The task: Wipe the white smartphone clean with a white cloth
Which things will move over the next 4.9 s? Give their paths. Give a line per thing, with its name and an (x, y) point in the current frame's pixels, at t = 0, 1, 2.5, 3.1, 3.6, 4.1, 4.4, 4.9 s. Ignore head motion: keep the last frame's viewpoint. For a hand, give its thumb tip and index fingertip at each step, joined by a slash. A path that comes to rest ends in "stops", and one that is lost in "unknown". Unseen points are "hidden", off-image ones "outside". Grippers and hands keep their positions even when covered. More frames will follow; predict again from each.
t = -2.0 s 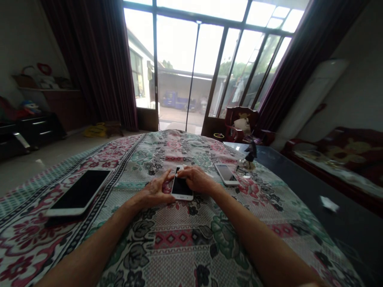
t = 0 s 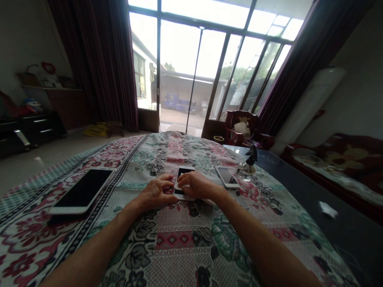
white cloth: (181, 190) (189, 197) (180, 171) (181, 170) (191, 167) (185, 169) (192, 169) (187, 171)
left hand: (175, 199)/(178, 190) (176, 199)/(178, 185) (182, 200)/(184, 185) (185, 201)/(184, 188) (181, 199)/(183, 185) stops
right hand: (186, 186)/(182, 194) (185, 190)/(176, 196) (184, 175)/(176, 176) (185, 174)/(178, 174) (194, 172)/(186, 170) (189, 176)/(182, 177) (193, 174)/(187, 175) (192, 175)/(185, 176)

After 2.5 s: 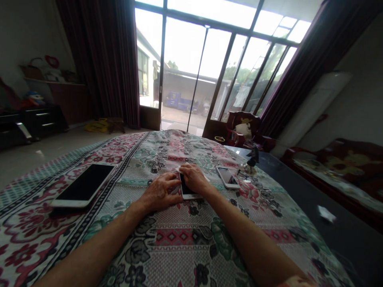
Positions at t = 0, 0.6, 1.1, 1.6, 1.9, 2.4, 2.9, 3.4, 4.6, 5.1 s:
white cloth: (181, 169) (182, 168) (192, 166) (186, 167) (192, 168) (188, 170) (186, 171) (185, 173) (189, 174) (191, 174)
left hand: (183, 198)/(184, 183) (185, 199)/(185, 186) (181, 197)/(184, 184) (177, 194)/(183, 183) (178, 194)/(182, 182) (179, 195)/(182, 183) (180, 195)/(184, 183) (181, 196)/(184, 184) (184, 196)/(187, 192) (186, 195)/(188, 194)
right hand: (185, 174)/(177, 174) (186, 173)/(179, 172) (194, 171)/(187, 169) (189, 175)/(183, 175) (194, 173)/(188, 173) (193, 174)/(186, 175) (191, 175)/(185, 176) (188, 176)/(183, 178) (194, 185)/(184, 179) (196, 182)/(189, 173)

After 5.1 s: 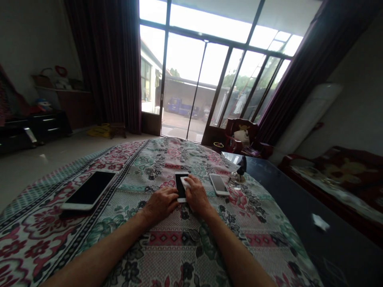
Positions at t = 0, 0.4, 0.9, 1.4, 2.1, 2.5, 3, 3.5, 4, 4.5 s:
white cloth: (185, 181) (178, 182) (184, 182) (185, 185) (182, 189) (180, 191) (181, 192) (195, 192) (192, 185) (181, 176)
right hand: (189, 188)/(183, 180) (179, 189)/(175, 191) (185, 190)/(180, 189) (186, 193)/(180, 193) (185, 195)/(181, 199) (183, 200)/(179, 204) (186, 199)/(182, 203) (194, 189)/(189, 190) (192, 185)/(189, 188) (182, 182)/(178, 184)

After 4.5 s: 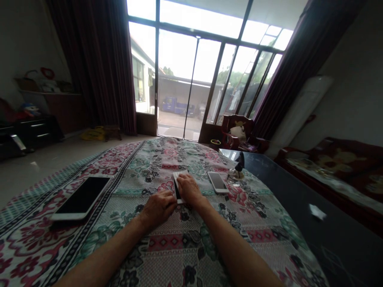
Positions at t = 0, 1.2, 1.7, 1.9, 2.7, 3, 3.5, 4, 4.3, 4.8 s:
white cloth: (179, 176) (187, 181) (188, 184) (189, 184) (187, 184) (186, 185) (181, 189) (194, 193) (181, 190) (192, 191)
left hand: (177, 202)/(175, 207) (177, 202)/(176, 205) (177, 203)/(178, 202) (178, 202)/(177, 202) (178, 200)/(178, 195) stops
right hand: (180, 182)/(176, 184) (189, 188)/(184, 185) (188, 193)/(185, 186) (189, 193)/(185, 187) (186, 192)/(183, 188) (187, 191)/(183, 188) (181, 197)/(176, 198) (193, 194)/(189, 195) (183, 197)/(179, 200) (193, 188)/(188, 187)

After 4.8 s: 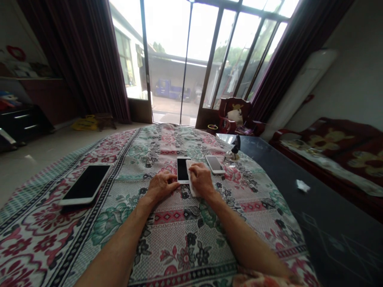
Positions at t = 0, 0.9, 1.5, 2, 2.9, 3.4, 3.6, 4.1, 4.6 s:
white smartphone with black screen: (184, 170) (185, 168) (184, 170) (186, 169) (186, 170) (185, 172) (185, 171) (186, 170) (177, 173)
white cloth: (191, 174) (181, 168) (186, 162) (196, 159) (191, 157) (178, 160) (185, 158) (190, 159) (181, 163)
left hand: (178, 182)/(178, 179) (178, 183)/(179, 178) (178, 183)/(180, 178) (179, 183)/(180, 178) (179, 183)/(180, 178) (179, 183)/(180, 179) (180, 183)/(180, 178) (178, 182)/(180, 178) (185, 184)/(174, 167)
right hand: (192, 171)/(187, 170) (182, 173)/(179, 175) (189, 165)/(183, 165) (195, 162)/(190, 163) (193, 162)/(188, 162) (182, 166)/(176, 165) (187, 164)/(182, 165) (193, 163)/(187, 159) (185, 165)/(179, 162)

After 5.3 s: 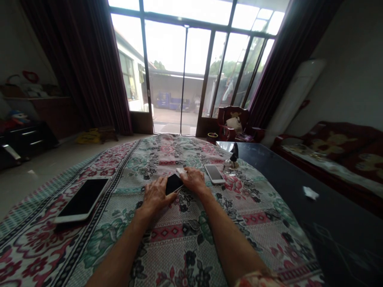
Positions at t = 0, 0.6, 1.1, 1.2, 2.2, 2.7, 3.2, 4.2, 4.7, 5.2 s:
white smartphone with black screen: (172, 184) (168, 185) (168, 185) (168, 185) (157, 179) (155, 179) (153, 178) (154, 177) (155, 178) (147, 176)
white cloth: (181, 172) (181, 174) (186, 180) (186, 181) (178, 176) (178, 177) (174, 177) (175, 180) (175, 179) (170, 182)
left hand: (174, 192)/(170, 177) (166, 195)/(166, 173) (166, 194)/(166, 174) (166, 195)/(168, 174) (162, 188)/(163, 169) (160, 188)/(162, 169) (159, 186)/(160, 168) (158, 187)/(159, 169) (159, 188)/(161, 170) (155, 183)/(156, 167)
right hand: (183, 174)/(183, 172) (184, 177)/(181, 179) (185, 178)/(180, 178) (184, 177)/(180, 178) (174, 171)/(167, 167) (172, 172)/(165, 168) (171, 174)/(163, 172) (169, 169)/(164, 173) (169, 169)/(162, 170) (162, 171)/(155, 172)

